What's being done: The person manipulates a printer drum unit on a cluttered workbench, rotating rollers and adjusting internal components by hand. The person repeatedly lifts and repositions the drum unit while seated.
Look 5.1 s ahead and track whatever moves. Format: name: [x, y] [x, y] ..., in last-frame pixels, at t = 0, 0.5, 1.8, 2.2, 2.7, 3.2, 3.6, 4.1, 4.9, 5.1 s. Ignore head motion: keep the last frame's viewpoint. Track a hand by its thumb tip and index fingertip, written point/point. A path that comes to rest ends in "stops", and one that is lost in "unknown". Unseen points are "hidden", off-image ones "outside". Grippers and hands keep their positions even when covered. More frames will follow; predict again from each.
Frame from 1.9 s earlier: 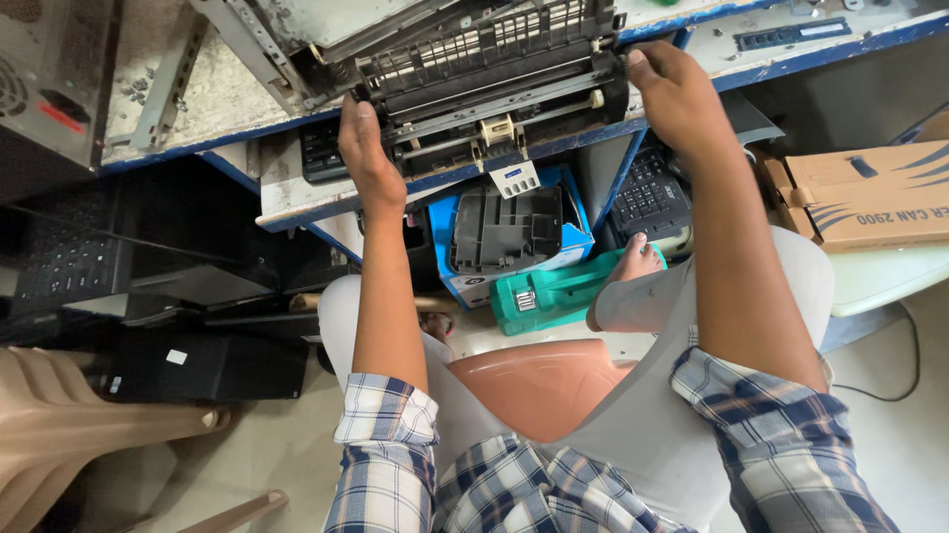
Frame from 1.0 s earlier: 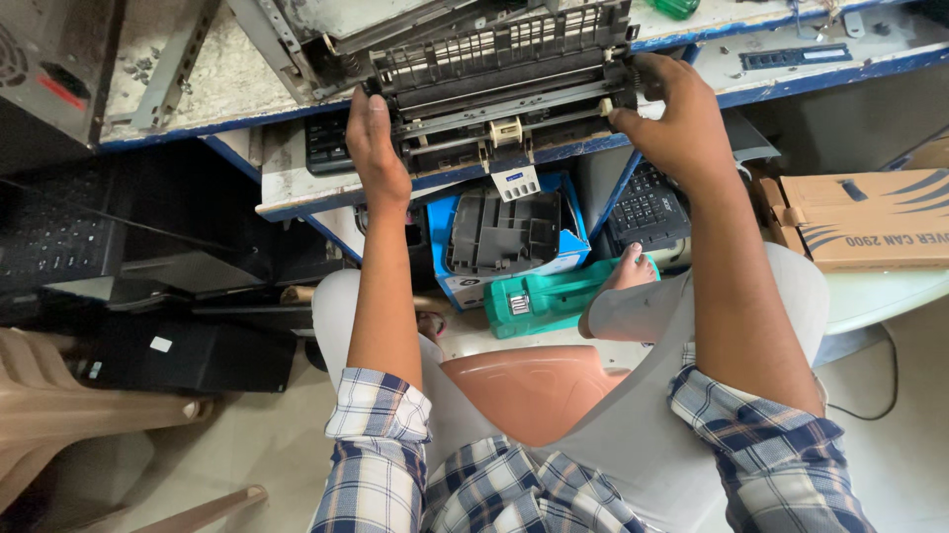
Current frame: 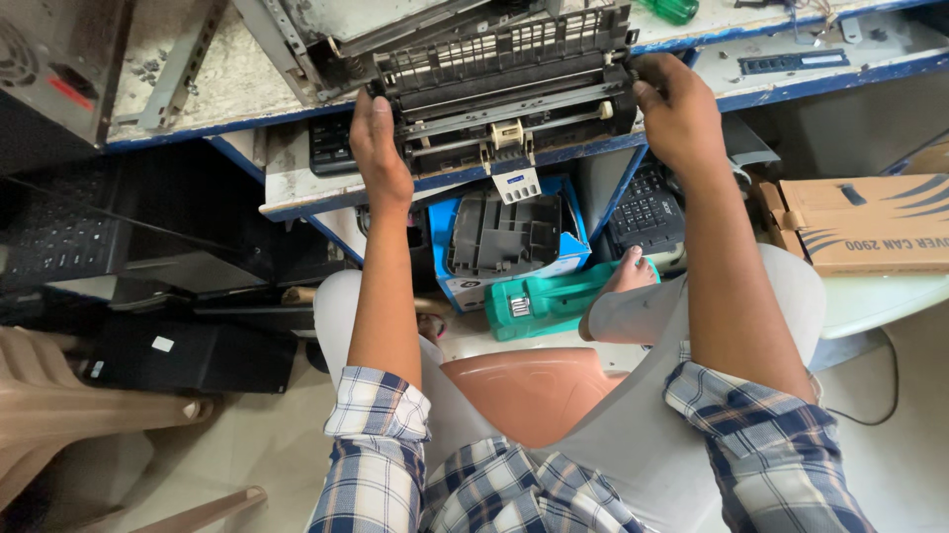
black printer drum and roller unit: [504, 92] [510, 86] [501, 102] [506, 94] [507, 100] [502, 103] [491, 93] [490, 97] outside outside
left hand: [379, 101]/[397, 73] [382, 96]/[390, 62] [377, 106]/[395, 83] [377, 100]/[386, 71] [383, 105]/[393, 80] [386, 104]/[394, 81] [383, 101]/[389, 77] [377, 103]/[394, 76] [414, 99]/[421, 97] [422, 105]/[424, 104]
right hand: [638, 84]/[638, 64] [653, 58]/[638, 78] [509, 185]/[500, 167] [509, 184]/[506, 170] [513, 168]/[530, 176] [499, 168]/[519, 166] [513, 71]/[529, 37] [512, 56]/[512, 24] outside outside

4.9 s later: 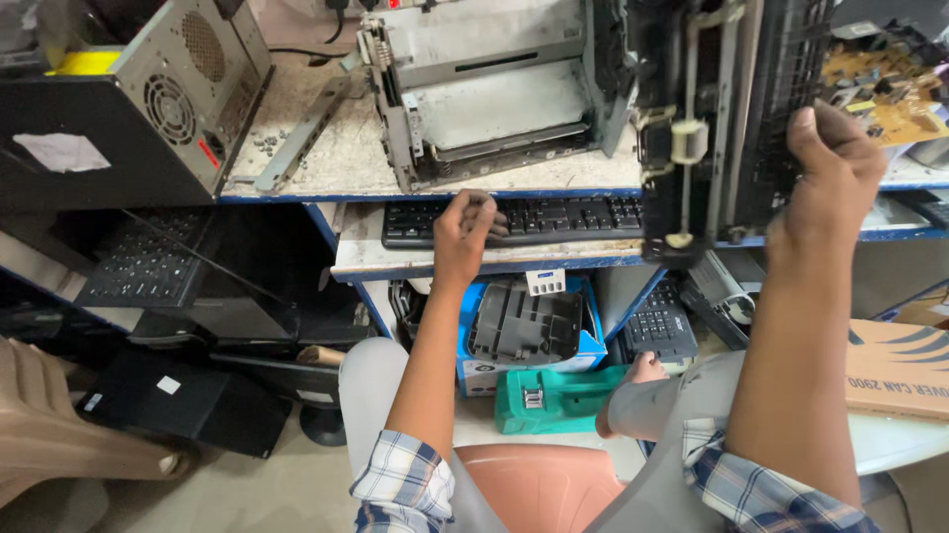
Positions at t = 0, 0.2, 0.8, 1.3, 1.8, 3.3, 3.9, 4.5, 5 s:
black printer drum and roller unit: [730, 111] [725, 112] [804, 126] [784, 124] [800, 139] [809, 138] [804, 132] [767, 128] [710, 129]
left hand: [490, 203]/[494, 202] [495, 208]/[495, 208] [497, 210]/[495, 212] [562, 167]/[558, 155] [573, 154]/[581, 148] [577, 159]/[564, 128] [571, 162]/[565, 130] [530, 190]/[497, 143] [527, 186]/[504, 150]
right hand: [793, 113]/[790, 99] [796, 108]/[779, 95] [844, 148]/[818, 117] [844, 146]/[830, 123] [862, 159]/[847, 133] [850, 163]/[840, 137] [847, 158]/[835, 130] [816, 149]/[798, 121] [766, 125]/[754, 105]

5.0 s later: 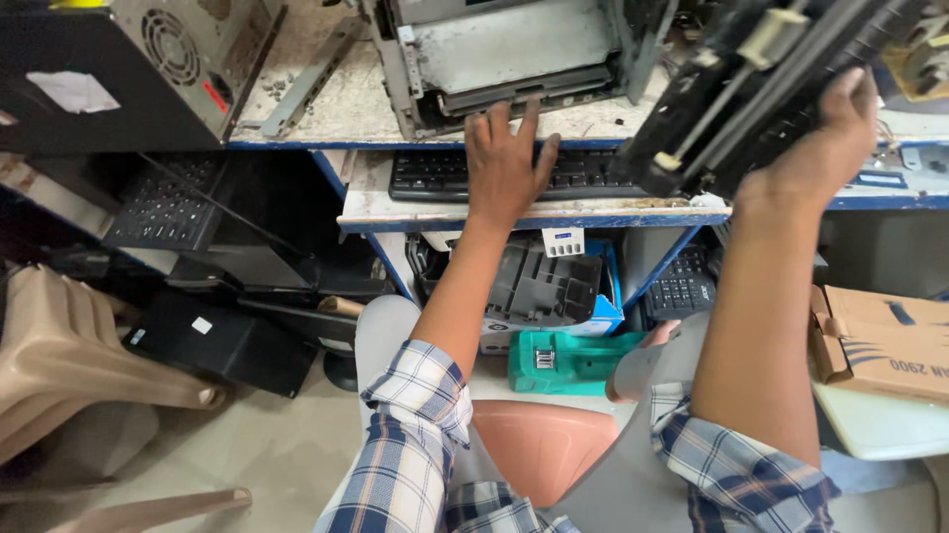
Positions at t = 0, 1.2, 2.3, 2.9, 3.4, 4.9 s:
black printer drum and roller unit: [778, 77] [803, 70] [800, 81] [797, 83] [793, 85] [788, 87]
right hand: [851, 73]/[839, 47] [877, 78]/[873, 47] [875, 77]/[874, 48] [875, 79]/[874, 49] [873, 80]/[870, 49] [867, 80]/[860, 48]

